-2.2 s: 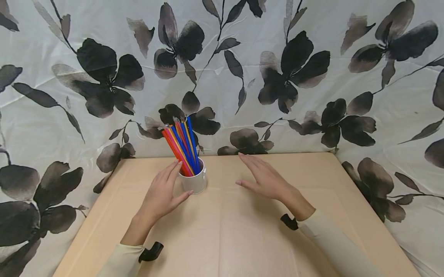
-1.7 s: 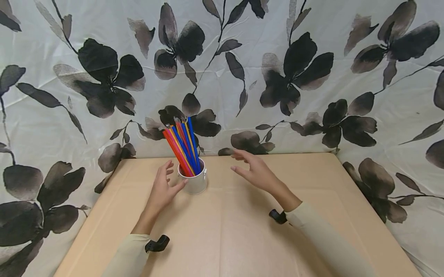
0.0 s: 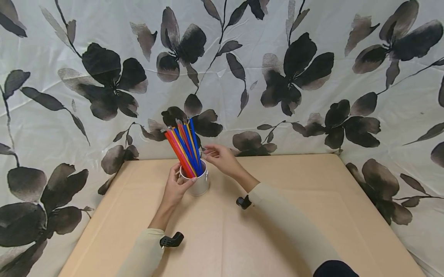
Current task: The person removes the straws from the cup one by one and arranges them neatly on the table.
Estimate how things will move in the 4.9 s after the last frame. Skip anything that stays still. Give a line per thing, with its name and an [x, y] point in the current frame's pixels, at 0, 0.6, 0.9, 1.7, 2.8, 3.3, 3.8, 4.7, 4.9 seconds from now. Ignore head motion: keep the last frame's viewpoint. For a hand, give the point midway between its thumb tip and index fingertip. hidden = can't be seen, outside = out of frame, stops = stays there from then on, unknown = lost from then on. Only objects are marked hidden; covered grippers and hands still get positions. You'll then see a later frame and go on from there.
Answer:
blue straw: [196, 147] [196, 147] [197, 147] [202, 143] [214, 129] [221, 138] [226, 146] [226, 158] [226, 161]
right hand: [202, 152] [198, 150] [196, 150] [199, 144] [211, 127] [218, 135] [223, 143] [224, 153] [224, 156]

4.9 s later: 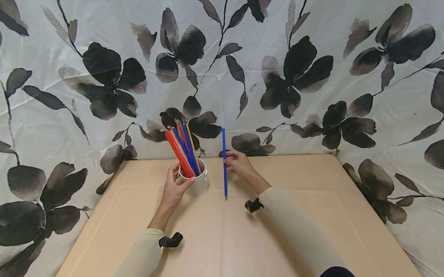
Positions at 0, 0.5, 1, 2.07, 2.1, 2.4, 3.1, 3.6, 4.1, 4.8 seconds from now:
blue straw: [225, 162] [224, 171] [224, 177] [226, 185] [226, 185] [224, 182] [226, 180] [223, 184] stops
right hand: [223, 158] [222, 165] [222, 171] [225, 178] [225, 178] [224, 176] [226, 171] [226, 167] [215, 160] [202, 155]

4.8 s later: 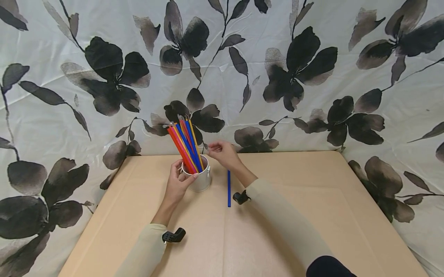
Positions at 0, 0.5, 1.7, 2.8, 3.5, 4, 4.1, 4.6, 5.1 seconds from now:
blue straw: [194, 145] [194, 145] [192, 144] [199, 139] [205, 131] [215, 127] [217, 128] [230, 136] [238, 145]
right hand: [207, 150] [198, 148] [191, 151] [197, 138] [203, 130] [212, 124] [215, 125] [229, 132] [236, 140]

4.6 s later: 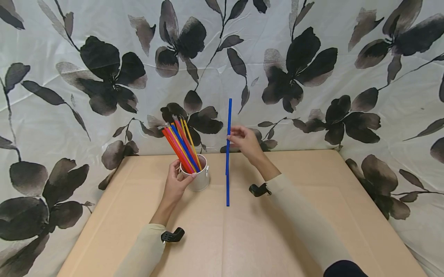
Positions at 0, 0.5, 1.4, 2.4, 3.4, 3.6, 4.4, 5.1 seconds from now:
blue straw: [229, 137] [236, 146] [239, 160] [240, 174] [239, 177] [239, 177] [237, 180] [239, 182]
right hand: [227, 133] [235, 141] [239, 153] [239, 165] [238, 167] stops

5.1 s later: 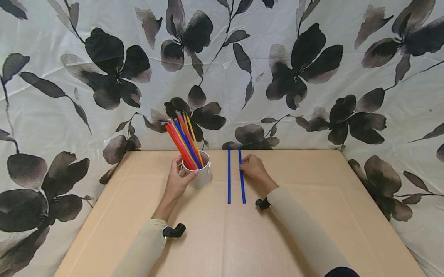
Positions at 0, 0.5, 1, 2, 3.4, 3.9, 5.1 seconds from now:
right hand: [240, 164] [237, 155] [230, 149] [207, 144] [191, 148] [188, 151] [195, 148]

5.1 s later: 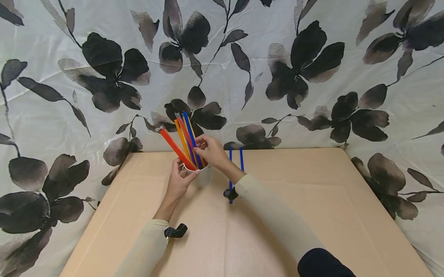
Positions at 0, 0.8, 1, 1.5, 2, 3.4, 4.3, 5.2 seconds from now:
blue straw: [193, 141] [195, 139] [197, 139] [211, 132] [220, 126] [242, 138] [256, 155] [256, 166]
right hand: [192, 146] [193, 145] [195, 143] [208, 134] [218, 126] [241, 136] [255, 151] [255, 162]

